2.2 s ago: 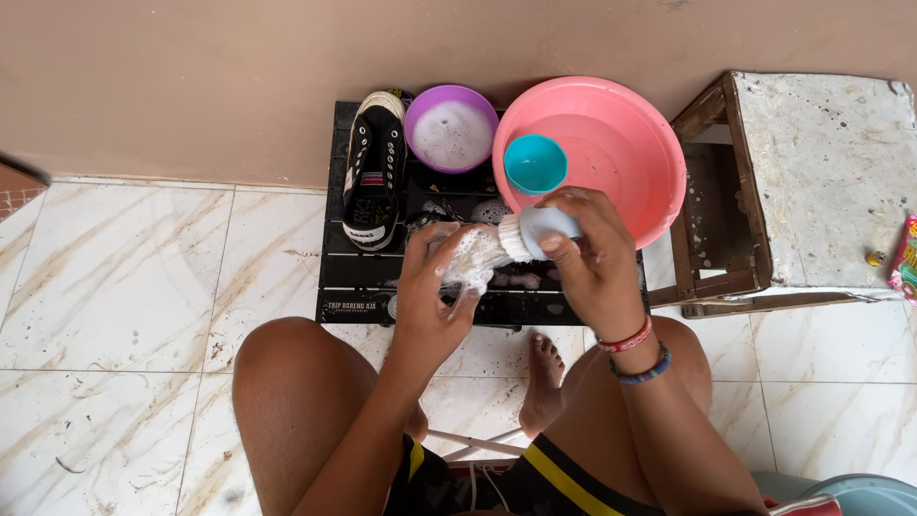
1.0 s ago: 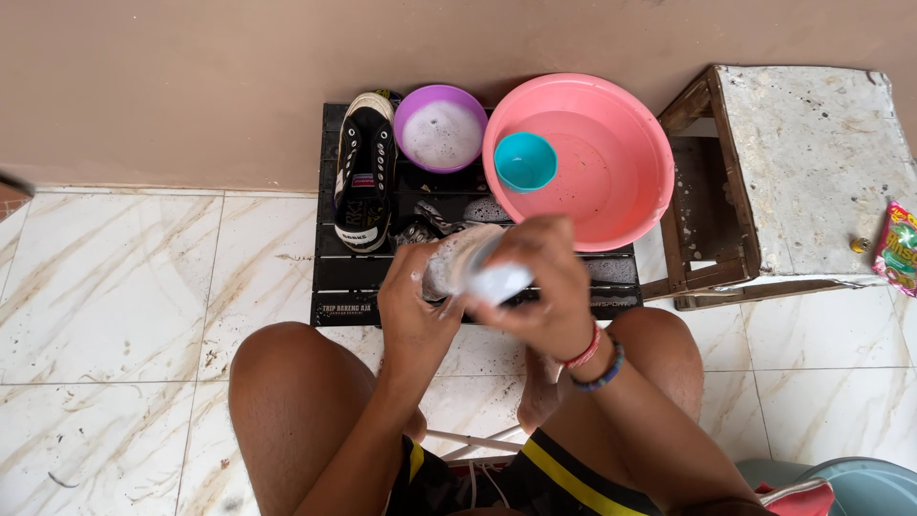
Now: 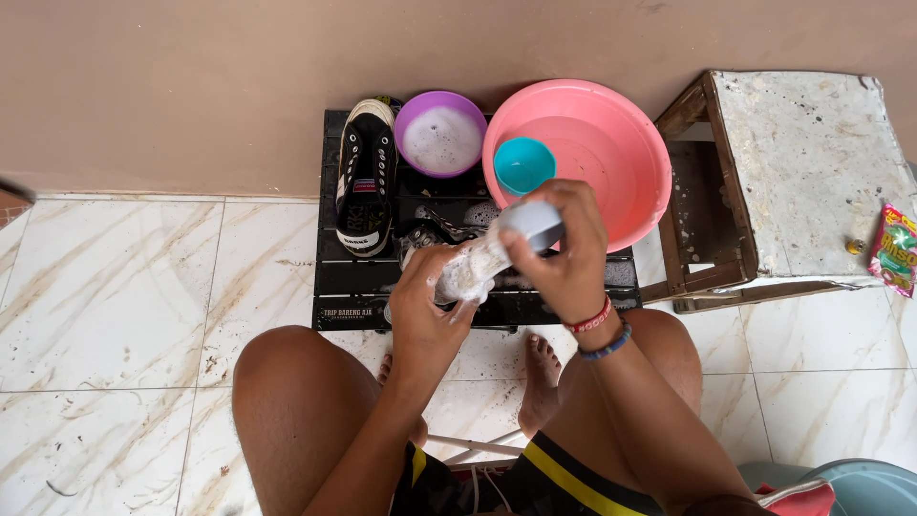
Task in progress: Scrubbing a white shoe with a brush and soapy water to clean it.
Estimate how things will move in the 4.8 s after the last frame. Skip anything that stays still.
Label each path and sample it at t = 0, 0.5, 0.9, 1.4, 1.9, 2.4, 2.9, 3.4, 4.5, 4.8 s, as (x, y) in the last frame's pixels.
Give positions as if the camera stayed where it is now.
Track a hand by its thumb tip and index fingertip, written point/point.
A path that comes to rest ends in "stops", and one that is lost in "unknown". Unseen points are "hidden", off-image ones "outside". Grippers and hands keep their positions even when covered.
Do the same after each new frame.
soapy black and white sneaker: (468, 269) (469, 270) (455, 271) (462, 275) (468, 274) (469, 274) (460, 263) (459, 264) (448, 264) (464, 267)
gray scrub brush with white bristles: (527, 226) (528, 216) (489, 287) (515, 269) (526, 256) (532, 237) (529, 219) (526, 236) (474, 290) (540, 223)
left hand: (479, 283)/(469, 254) (476, 281)/(467, 252) (485, 296)/(464, 253) (479, 284)/(468, 255) (482, 286)/(476, 257) (480, 287)/(470, 256) (466, 282)/(452, 246) (467, 278)/(456, 248) stops
right hand: (506, 228)/(530, 204) (513, 214)/(534, 191) (453, 311)/(487, 267) (475, 291)/(517, 248) (494, 267)/(529, 235) (502, 246)/(542, 221) (509, 213)/(541, 203) (492, 247)/(537, 220) (439, 297)/(476, 268) (515, 220)/(556, 204)

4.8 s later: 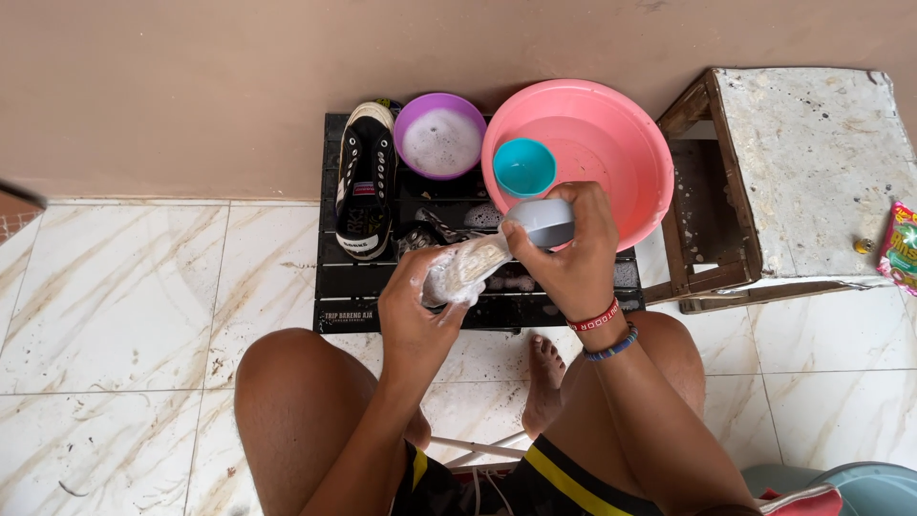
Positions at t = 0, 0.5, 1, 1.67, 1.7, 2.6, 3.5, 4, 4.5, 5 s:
soapy black and white sneaker: (461, 268) (453, 269) (443, 272) (453, 254) (454, 254) (445, 266) (458, 267) (461, 269) (447, 257) (448, 256)
gray scrub brush with white bristles: (537, 224) (518, 241) (495, 268) (439, 317) (439, 316) (509, 242) (530, 225) (525, 228) (513, 219) (513, 225)
left hand: (471, 283)/(456, 250) (462, 282)/(449, 250) (467, 286)/(454, 250) (469, 285)/(460, 252) (468, 285)/(460, 252) (457, 286)/(441, 247) (469, 287)/(453, 251) (476, 288)/(458, 251) (449, 282)/(437, 241) (442, 282)/(425, 233)
right hand: (512, 221)/(553, 204) (485, 251)/(523, 228) (457, 282)/(497, 250) (414, 324)/(440, 287) (403, 335)/(424, 298) (472, 256)/(510, 230) (505, 220)/(534, 204) (496, 228)/(528, 206) (499, 217)/(511, 217) (500, 219)/(510, 218)

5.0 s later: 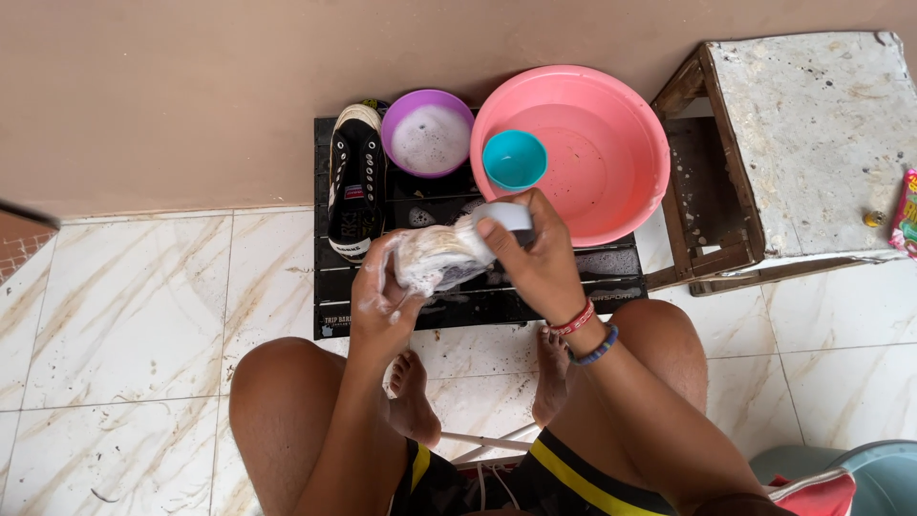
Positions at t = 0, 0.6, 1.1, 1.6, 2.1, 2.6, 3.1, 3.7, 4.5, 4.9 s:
soapy black and white sneaker: (436, 258) (416, 267) (416, 270) (433, 271) (435, 276) (440, 282) (427, 290) (436, 311) hidden hidden
gray scrub brush with white bristles: (497, 224) (470, 255) (468, 244) (472, 228) (474, 229) (478, 242) (469, 277) (450, 275) (438, 292) (432, 293)
left hand: (431, 284)/(411, 237) (432, 289)/(424, 241) (427, 296)/(424, 245) (429, 298)/(427, 253) (435, 293)/(430, 251) (443, 298)/(440, 254) (466, 309)/(453, 274) (471, 314)/(460, 297) (468, 314)/(449, 288) (464, 316)/(452, 292)
right hand: (482, 218)/(495, 217) (441, 269)/(473, 253) (434, 252)/(475, 250) (441, 236)/(476, 234) (447, 234)/(483, 233) (446, 253)/(471, 236) (435, 292)/(456, 274) (422, 292)/(442, 270) (410, 314)/(433, 286) (410, 315)/(425, 287)

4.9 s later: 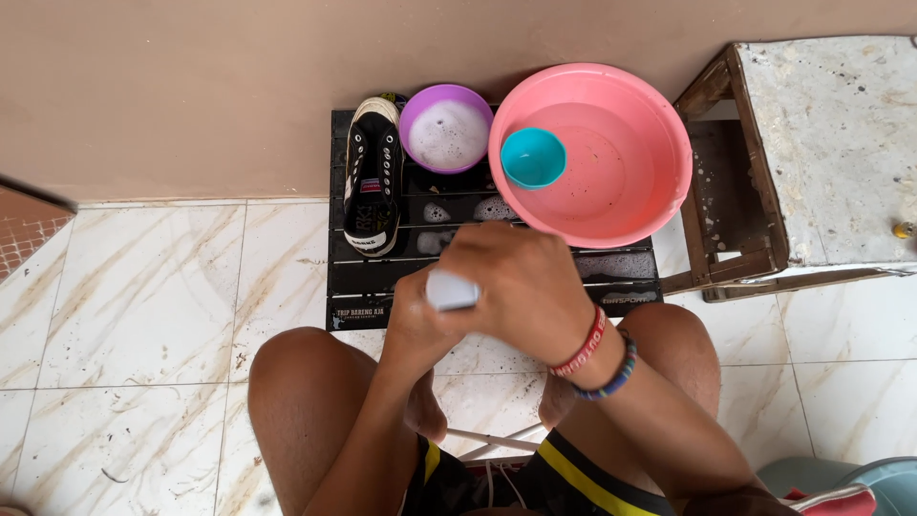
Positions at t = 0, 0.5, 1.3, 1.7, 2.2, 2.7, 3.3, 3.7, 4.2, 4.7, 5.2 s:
soapy black and white sneaker: hidden (427, 289) hidden hidden (415, 263) (412, 266) (405, 275) (397, 270) (409, 272) stops
gray scrub brush with white bristles: (451, 290) (470, 282) (451, 290) (459, 284) (491, 236) (474, 253) (454, 260) (453, 265) (460, 237) (470, 237) (468, 249)
left hand: (478, 314)/(467, 289) (467, 292)/(459, 268) (474, 311)/(463, 300) (469, 311)/(456, 289) (405, 293)/(393, 232) (415, 291)/(404, 244) (418, 291)/(410, 250) (413, 290)/(405, 244) (409, 295)/(398, 248) stops
right hand: (428, 311)/(445, 283) (426, 297)/(456, 277) (423, 305)/(446, 284) (420, 312)/(445, 279) (469, 240)/(482, 236) (453, 267)/(463, 259) (425, 268)/(444, 258) (421, 274)/(446, 264) (440, 236)/(453, 235) (452, 229)/(465, 234) (447, 252)/(464, 253)

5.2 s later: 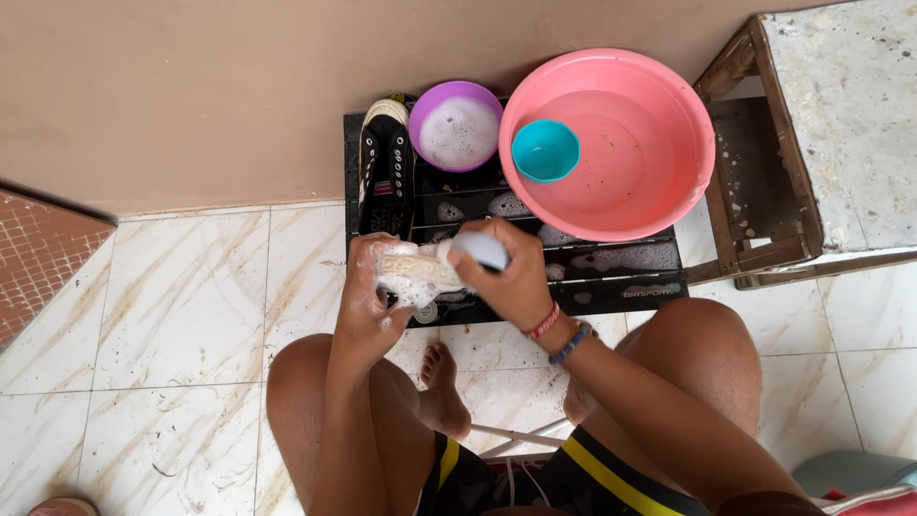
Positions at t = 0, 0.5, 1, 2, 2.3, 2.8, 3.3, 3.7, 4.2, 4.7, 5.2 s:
gray scrub brush with white bristles: (476, 251) (472, 268) (462, 256) (472, 235) (461, 263) (463, 243) (473, 237) (465, 238) (470, 245) (479, 248) (475, 261)
left hand: (418, 299)/(405, 253) (431, 296)/(417, 257) (426, 297)/(417, 257) (434, 300)/(414, 260) (438, 295)/(417, 264) (443, 298)/(419, 263) (442, 299)/(420, 262) (448, 301)/(425, 263) (449, 299)/(429, 265) (461, 299)/(434, 257) (452, 290)/(433, 259)
right hand: (455, 255)/(473, 255) (443, 271)/(465, 272) (432, 259)/(454, 258) (452, 235)/(467, 233) (431, 270)/(456, 260) (441, 245)/(461, 243) (453, 236)/(472, 236) (443, 241)/(466, 239) (448, 246)/(469, 244) (450, 248)/(477, 243) (445, 270)/(465, 251)

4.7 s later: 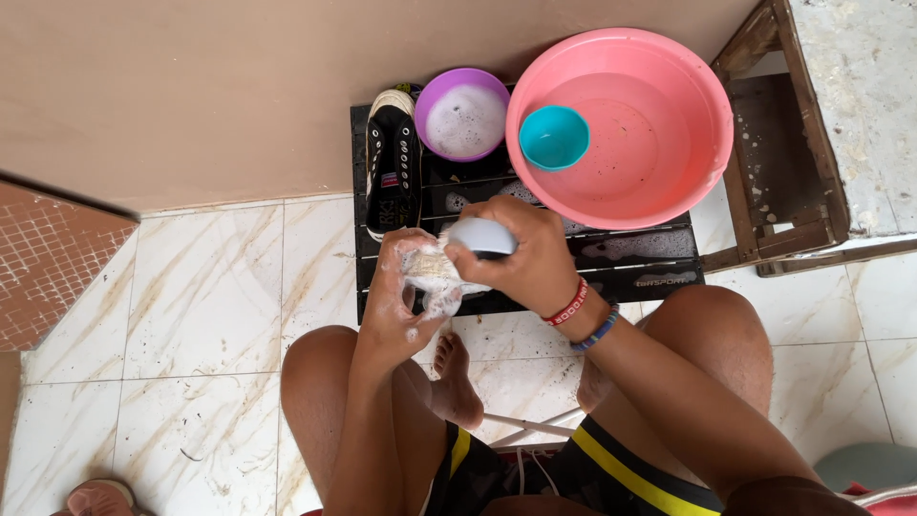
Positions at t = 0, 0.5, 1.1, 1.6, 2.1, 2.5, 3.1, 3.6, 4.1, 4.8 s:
soapy black and white sneaker: (434, 274) (429, 274) (424, 274) (437, 292) (453, 287) (460, 292) (429, 282) (432, 281) (435, 279) (426, 267)
gray scrub brush with white bristles: (480, 238) (475, 252) (463, 278) (459, 263) (463, 233) (458, 239) (458, 268) (448, 267) (458, 241) (475, 250)
left hand: (464, 290)/(436, 248) (454, 281)/(435, 250) (466, 296)/(430, 246) (466, 292)/(409, 244) (461, 297)/(412, 246) (469, 301)/(417, 254) (463, 279)/(410, 236) (492, 294)/(494, 285) (466, 290)/(397, 229) (405, 266)/(362, 226)
right hand: (450, 239)/(478, 233) (445, 261)/(465, 242) (430, 295)/(445, 269) (422, 281)/(439, 256) (434, 245)/(452, 225) (431, 248)/(448, 228) (428, 287)/(450, 260) (413, 298)/(446, 257) (424, 257)/(449, 237) (456, 258)/(470, 258)

